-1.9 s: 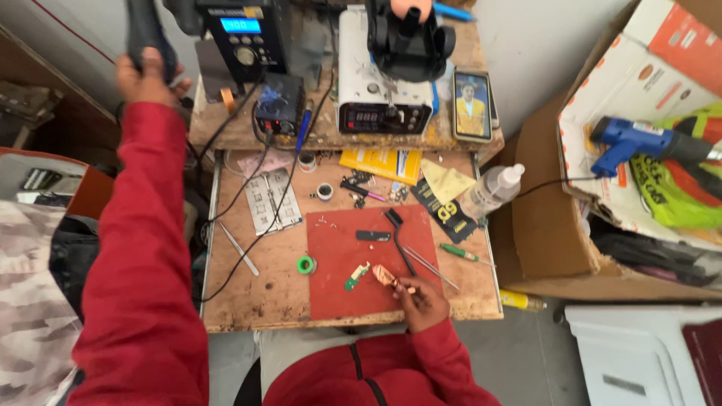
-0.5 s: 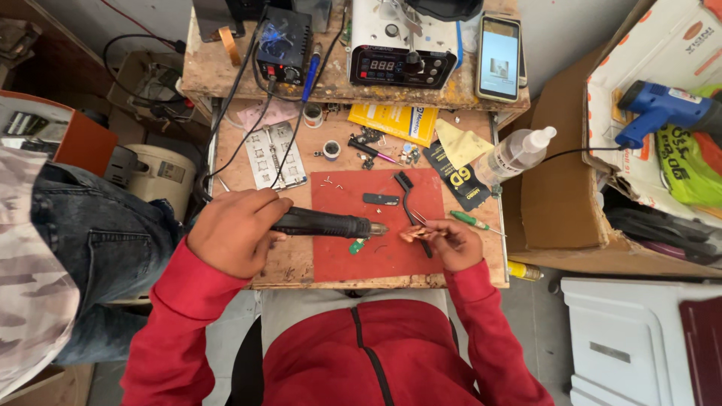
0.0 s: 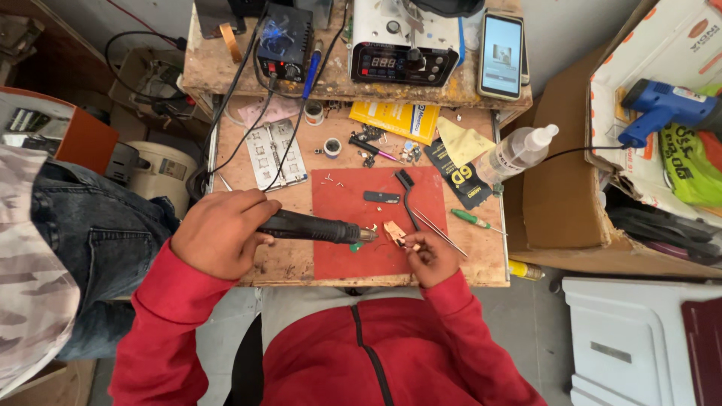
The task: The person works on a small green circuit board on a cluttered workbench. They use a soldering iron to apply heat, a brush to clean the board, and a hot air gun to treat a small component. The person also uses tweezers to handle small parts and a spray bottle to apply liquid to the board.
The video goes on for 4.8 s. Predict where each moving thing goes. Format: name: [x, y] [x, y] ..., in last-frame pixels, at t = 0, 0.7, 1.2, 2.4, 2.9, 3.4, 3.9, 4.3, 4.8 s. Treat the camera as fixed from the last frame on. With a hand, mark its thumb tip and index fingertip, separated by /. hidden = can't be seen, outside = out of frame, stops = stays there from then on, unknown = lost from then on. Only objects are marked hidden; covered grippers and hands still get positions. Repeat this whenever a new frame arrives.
black hot air gun handpiece: [298, 226] [300, 222] [299, 222] [293, 222] [294, 223] [295, 222] [248, 66] outside outside
left hand: [265, 236]/[275, 208] [279, 232]/[287, 205] [279, 232]/[286, 205] [266, 234]/[278, 204] [264, 231]/[278, 203] [262, 231]/[277, 201] [198, 124]/[173, 92] outside outside

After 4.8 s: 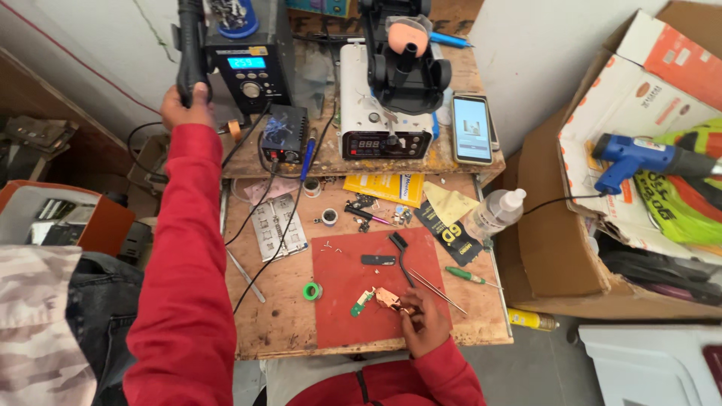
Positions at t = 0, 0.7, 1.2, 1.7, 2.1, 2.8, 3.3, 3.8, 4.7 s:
black hot air gun handpiece: [192, 47] [201, 73] [197, 83] stops
copper foil covered component: [388, 299] [392, 298] [383, 301] [366, 278] [353, 259] stops
left hand: [204, 87]/[197, 86] [208, 113]/[180, 103] [130, 222]/[117, 205] [229, 307]/[235, 299] [317, 332]/[315, 321] [347, 334]/[331, 315] [348, 329]/[331, 309] [347, 327]/[334, 310] [350, 326]/[340, 314]
right hand: [406, 314]/[412, 288] [396, 312]/[405, 291] [387, 316]/[387, 296] [412, 286]/[406, 273] [566, 223]/[549, 210] [518, 166]/[490, 142] [513, 166]/[487, 137] stops

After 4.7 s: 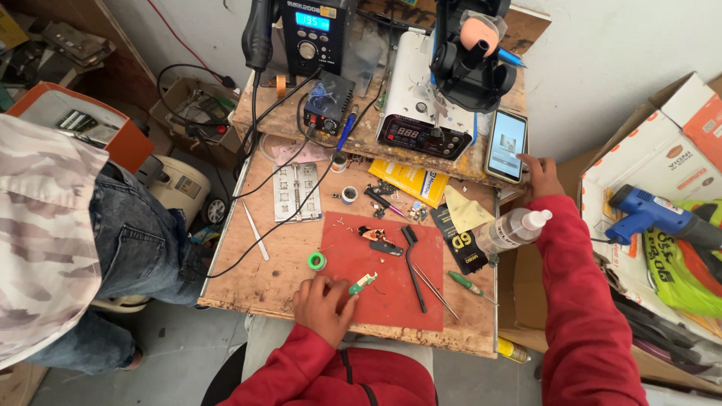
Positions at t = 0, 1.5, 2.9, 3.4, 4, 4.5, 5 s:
metal tweezers: [435, 292] [435, 292] [430, 278] [448, 309] [419, 326] [410, 329] [403, 331]
left hand: [353, 298]/[346, 285] [343, 301]/[349, 291] [350, 299]/[349, 290] [353, 300]/[350, 293] [361, 306]/[354, 297] stops
right hand: [532, 189]/[520, 157] [534, 188]/[526, 155] [436, 288]/[437, 281] [458, 304]/[463, 277] [401, 315]/[398, 306] [389, 310]/[395, 312] [384, 312]/[391, 312]

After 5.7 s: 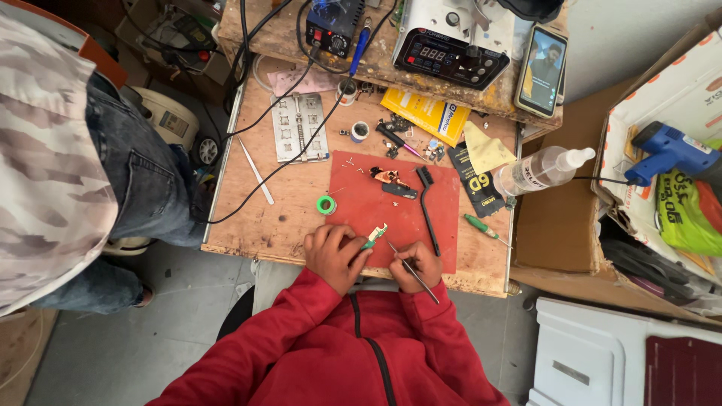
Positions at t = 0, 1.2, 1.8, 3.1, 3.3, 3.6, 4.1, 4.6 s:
metal tweezers: [414, 274] [500, 270] [521, 284] [533, 282] [531, 281] [534, 282] [478, 270] [416, 269]
right hand: [396, 257]/[403, 257] [494, 249]/[501, 246] [514, 275]/[517, 263] [524, 275]/[524, 264] [521, 274]/[523, 263] [522, 274]/[524, 262] [456, 256]/[463, 256] [393, 258]/[405, 261]

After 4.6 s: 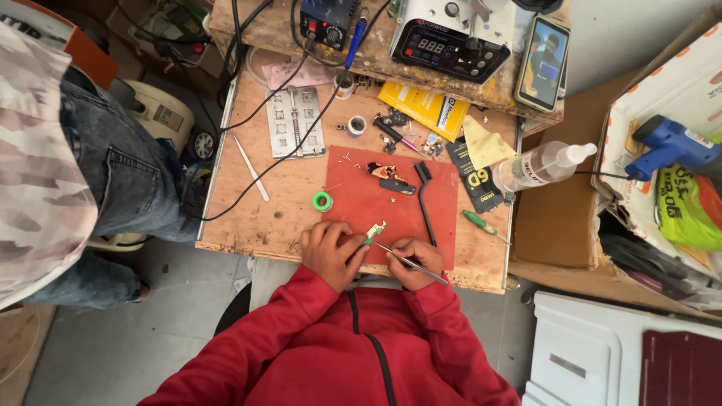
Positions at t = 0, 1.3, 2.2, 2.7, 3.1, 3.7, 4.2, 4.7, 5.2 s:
metal tweezers: [413, 264] [410, 262] [408, 263] [407, 262] [404, 266] [398, 271] [383, 274] [381, 276] [393, 265]
right hand: [390, 254]/[402, 256] [389, 248]/[395, 249] [387, 255]/[393, 252] [387, 254]/[396, 254] [386, 253]/[398, 259] [381, 253]/[391, 262] [373, 253]/[378, 259] [377, 252]/[381, 259] [382, 247]/[388, 243]

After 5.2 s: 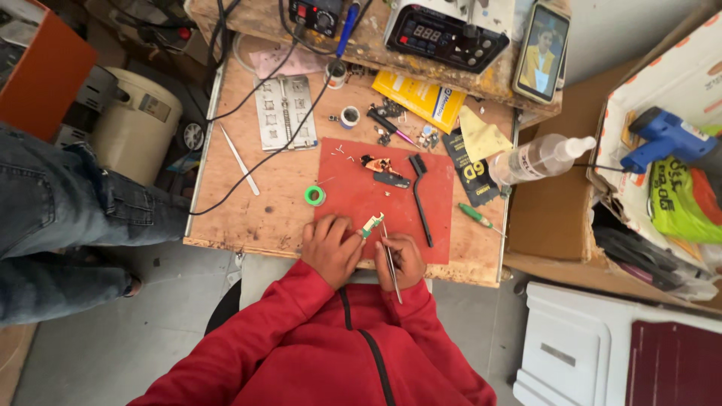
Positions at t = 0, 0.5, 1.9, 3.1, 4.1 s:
metal tweezers: [391, 265] [410, 209] [395, 209] stops
clear spray bottle: [538, 159] [538, 159] [426, 291] [540, 195] [533, 160]
right hand: [380, 244]/[386, 241] [399, 222]/[412, 240] [411, 272]/[428, 228] [542, 176]/[616, 174] [416, 201]/[428, 193]

